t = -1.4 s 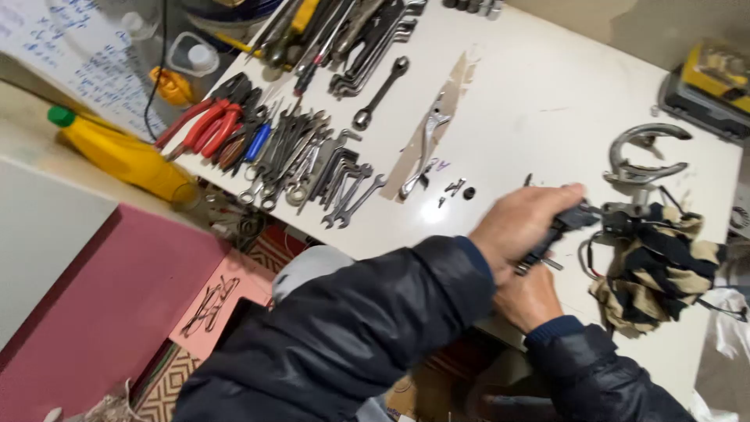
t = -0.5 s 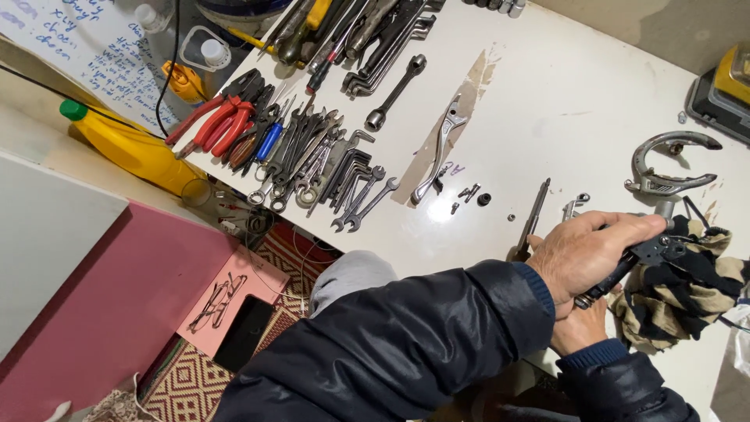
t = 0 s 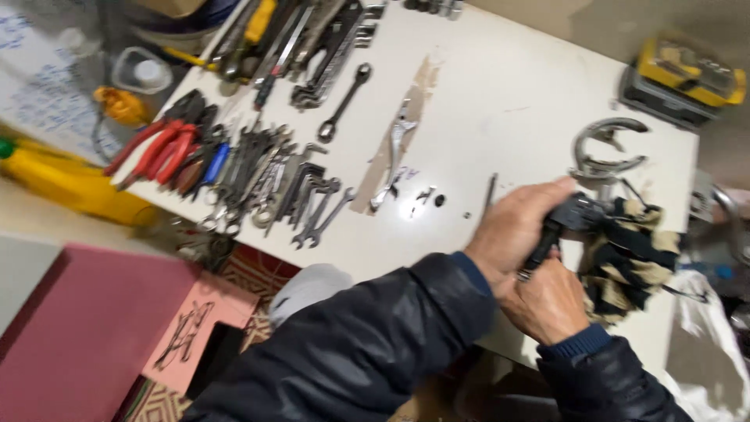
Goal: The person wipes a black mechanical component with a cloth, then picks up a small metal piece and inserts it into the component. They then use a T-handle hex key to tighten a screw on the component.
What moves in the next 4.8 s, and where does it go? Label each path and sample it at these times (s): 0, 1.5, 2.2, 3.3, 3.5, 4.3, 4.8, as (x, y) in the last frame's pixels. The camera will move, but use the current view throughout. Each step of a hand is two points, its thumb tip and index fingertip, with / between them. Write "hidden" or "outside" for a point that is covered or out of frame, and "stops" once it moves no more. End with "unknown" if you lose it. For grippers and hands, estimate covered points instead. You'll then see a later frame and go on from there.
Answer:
black brake master cylinder: (558, 229) (503, 216) (518, 234) (526, 257) (529, 246) (526, 241) (526, 259)
black and beige cloth: (629, 260) (631, 266) (601, 232) (580, 219) (599, 224) (595, 225) (576, 227)
left hand: (567, 181)/(570, 194) (509, 166)/(510, 188) (534, 187)/(537, 201) (555, 209)/(560, 211) (545, 202)/(547, 221) (533, 199)/(548, 220) (541, 210)/(546, 232)
right hand: (503, 272)/(519, 256) (613, 295)/(649, 268) (610, 253)/(620, 230) (572, 216)/(576, 217) (601, 199)/(597, 188) (613, 209)/(607, 191) (582, 209)/(580, 209)

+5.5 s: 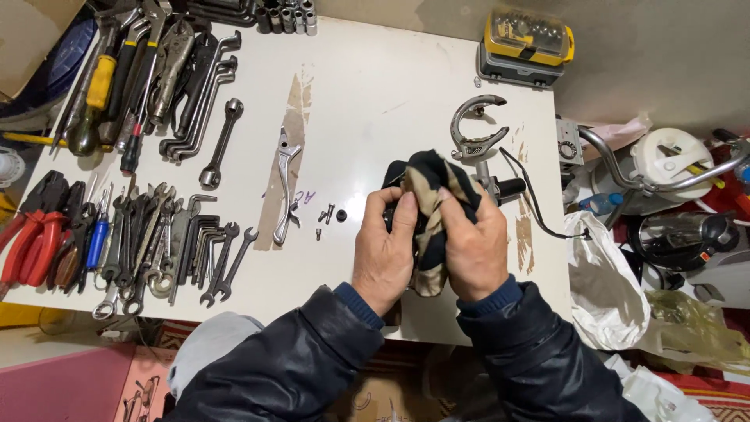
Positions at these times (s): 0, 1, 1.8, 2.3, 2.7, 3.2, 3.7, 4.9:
black brake master cylinder: (391, 215) (402, 227) (398, 225) (402, 234) (408, 235) (410, 239) (403, 226) (274, 184)
black and beige cloth: (430, 213) (448, 207) (473, 196) (433, 200) (439, 214) (435, 216) (515, 200) (472, 224)
left hand: (408, 194)/(407, 197) (387, 183)/(410, 200) (383, 181)/(401, 195) (391, 183)/(399, 189) (396, 189)/(402, 194) (400, 191)/(402, 194) (376, 190)/(387, 185) (251, 146)/(262, 154)
right hand: (437, 188)/(433, 179) (464, 174)/(459, 156) (500, 157)/(492, 147) (451, 193)/(442, 172) (444, 180)/(442, 171) (438, 183)/(441, 171) (533, 172)/(544, 155) (403, 223)/(403, 220)

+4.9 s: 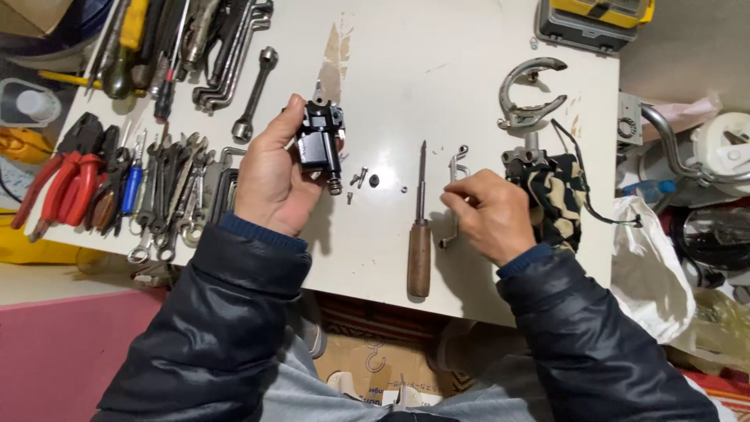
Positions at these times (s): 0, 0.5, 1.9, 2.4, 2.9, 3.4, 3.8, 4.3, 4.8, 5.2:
black brake master cylinder: (320, 141) (309, 144) (298, 144) (299, 147) (328, 158) (378, 166) (389, 166) (388, 169) stops
small black metal clamp: hidden hidden hidden hidden (412, 125) (413, 150) (419, 154) (417, 152) stops
left hand: (300, 95)/(309, 107) (285, 99)/(291, 109) (270, 100)/(281, 104) (273, 103)/(283, 104) (303, 100)/(323, 117) (410, 158)/(387, 122) (424, 168)/(393, 128) (416, 157)/(394, 126) (396, 137)/(397, 126) (394, 138)/(392, 128)
right hand: (447, 194)/(447, 191) (384, 191)/(387, 182) (357, 193)/(361, 181) (343, 188)/(354, 183) (424, 145)/(429, 120) (424, 159)/(429, 143) (429, 168)/(433, 150) (410, 179)/(422, 150) (414, 168)/(423, 144) (411, 165)/(420, 142)

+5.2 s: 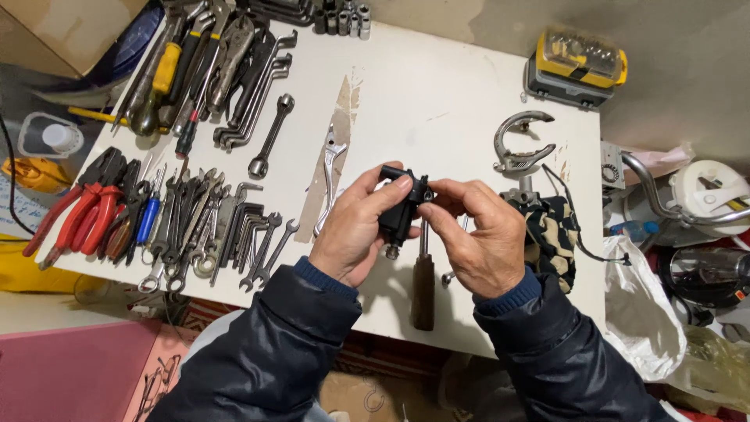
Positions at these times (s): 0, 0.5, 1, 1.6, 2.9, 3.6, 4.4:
black brake master cylinder: (398, 209) (329, 179) (324, 180) (329, 185) (356, 193) (363, 193) (365, 191)
small black metal clamp: (422, 191) (348, 153) (343, 157) (348, 161) (375, 174) (382, 182) (386, 184)
small silver bolt: hidden (356, 215) hidden hidden (393, 171) (378, 180) (386, 185)
left hand: (406, 177)/(402, 168) (322, 143)/(328, 143) (316, 146)/(325, 146) (325, 149)/(331, 149) (356, 158)/(349, 152) (370, 163)/(356, 154) (370, 165)/(358, 158)
right hand: (422, 201)/(431, 181) (401, 205)/(401, 197) (370, 215)/(371, 213) (375, 221)/(375, 207) (404, 171)/(405, 160) (387, 184)/(376, 176) (393, 186)/(386, 183)

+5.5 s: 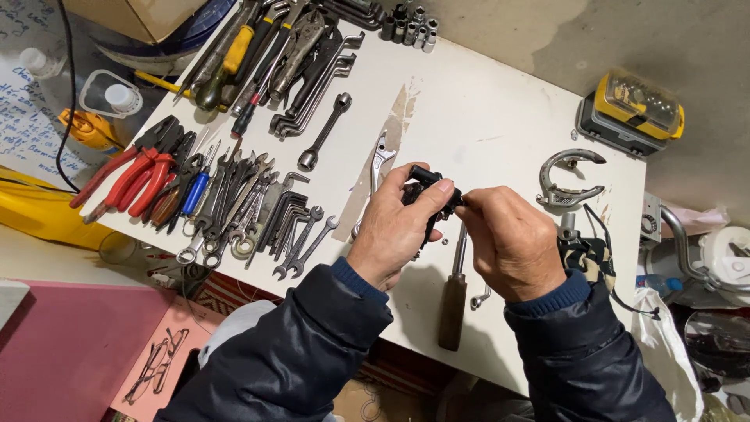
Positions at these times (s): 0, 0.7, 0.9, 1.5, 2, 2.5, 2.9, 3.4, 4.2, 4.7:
black brake master cylinder: (430, 202) (431, 202) (433, 204) (432, 206) (434, 210) (437, 216) (458, 214) (465, 220) (459, 238) (461, 237)
small black metal clamp: (452, 199) (453, 198) (455, 201) (455, 199) (452, 187) (448, 190) (463, 195) (465, 209) (461, 233) (458, 231)
small silver bolt: (462, 202) (465, 202) (463, 204) (464, 202) (462, 185) (458, 193) (476, 190) (471, 193) (458, 217) (452, 211)
left hand: (449, 179)/(428, 170) (451, 179)/(428, 169) (452, 180)/(431, 170) (451, 178)/(431, 170) (445, 168)/(434, 174) (440, 181)/(429, 188) (436, 179)/(443, 201) (447, 193)/(434, 200) (458, 196)/(459, 231) (473, 219)/(457, 228)
right hand: (464, 205)/(462, 203) (462, 208)/(468, 202) (463, 209)/(468, 206) (465, 204)/(471, 211) (411, 239)/(458, 191) (429, 246)/(459, 183) (454, 242)/(467, 179) (462, 246)/(465, 186) (477, 256)/(457, 212) (471, 252)/(458, 194)

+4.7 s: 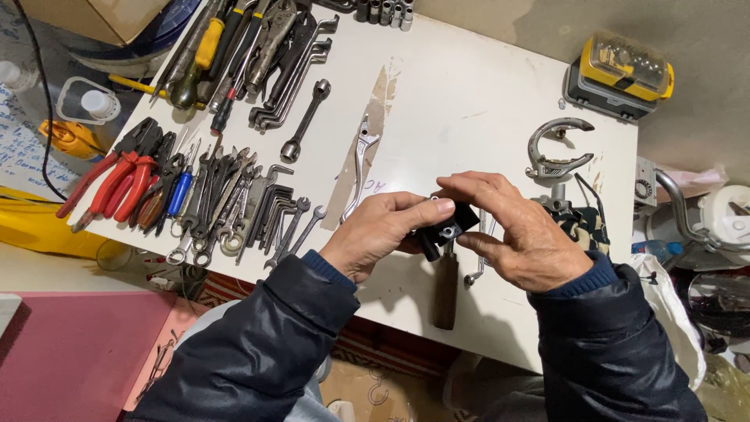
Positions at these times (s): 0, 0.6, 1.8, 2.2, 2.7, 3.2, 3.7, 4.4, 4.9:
black brake master cylinder: (445, 224) (434, 192) (412, 173) (381, 159) (374, 154) (382, 161) (389, 165) (411, 174) (414, 176)
small black metal clamp: (442, 218) (430, 200) (407, 182) (379, 165) (372, 161) (380, 169) (389, 174) (410, 184) (413, 187)
small silver bolt: hidden hidden hidden (382, 223) (382, 223) (378, 229) (409, 195) (431, 190) (431, 194)
left hand: (454, 205)/(443, 215) (442, 186)/(425, 190) (417, 172)/(398, 172) (384, 152)/(371, 160) (378, 154)/(366, 162) (384, 159)/(373, 165) (393, 165)/(376, 167) (426, 178)/(399, 176) (431, 181)/(401, 179)
right hand: (458, 238)/(439, 180) (440, 214)/(450, 199) (458, 191)/(461, 165) (427, 210)/(428, 203) (389, 218)/(391, 217) (387, 225)/(382, 226) (414, 199)/(420, 189) (439, 193)/(434, 185) (437, 196)/(432, 190)

